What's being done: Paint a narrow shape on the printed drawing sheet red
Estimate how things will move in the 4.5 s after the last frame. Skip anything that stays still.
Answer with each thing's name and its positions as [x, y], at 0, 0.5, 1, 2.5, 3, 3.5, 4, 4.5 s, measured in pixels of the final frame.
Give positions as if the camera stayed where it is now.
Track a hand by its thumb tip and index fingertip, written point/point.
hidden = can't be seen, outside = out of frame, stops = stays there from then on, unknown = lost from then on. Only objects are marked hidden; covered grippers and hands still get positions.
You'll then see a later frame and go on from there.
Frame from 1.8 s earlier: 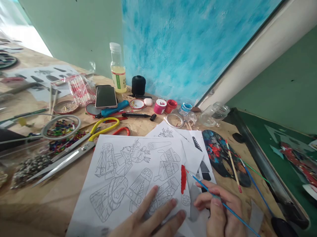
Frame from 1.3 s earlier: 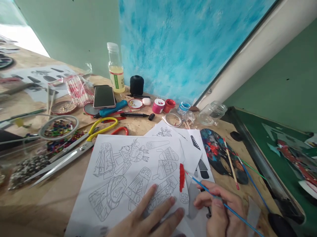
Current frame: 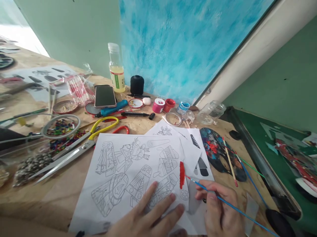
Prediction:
left hand: outside/[190, 234] outside/[190, 233] outside/[186, 227] [169, 234]/[183, 222] [167, 236]/[180, 222] [167, 236]/[182, 224] [167, 235]/[180, 223] outside/[183, 225]

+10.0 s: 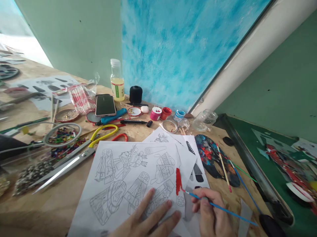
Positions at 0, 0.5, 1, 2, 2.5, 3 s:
thin blue paintbrush: [219, 207] [218, 207] [222, 211] [249, 188] [249, 189] [262, 212]
left hand: outside/[180, 231] outside/[180, 233] outside/[184, 235] outside outside outside
right hand: [203, 198]/[196, 193] [203, 199]/[195, 197] [205, 202]/[197, 196] [240, 176]/[230, 173] [246, 181]/[227, 176] [269, 211]/[249, 200]

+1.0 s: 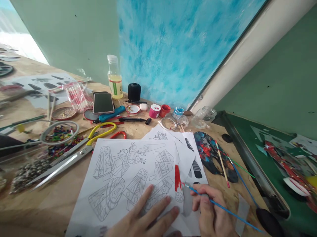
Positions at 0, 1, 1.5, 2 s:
thin blue paintbrush: [220, 206] [246, 183] [247, 185] [259, 206]
left hand: outside/[182, 230] outside outside outside
right hand: [203, 198]/[195, 192] [238, 171]/[228, 169] [244, 176]/[225, 172] [266, 205]/[247, 196]

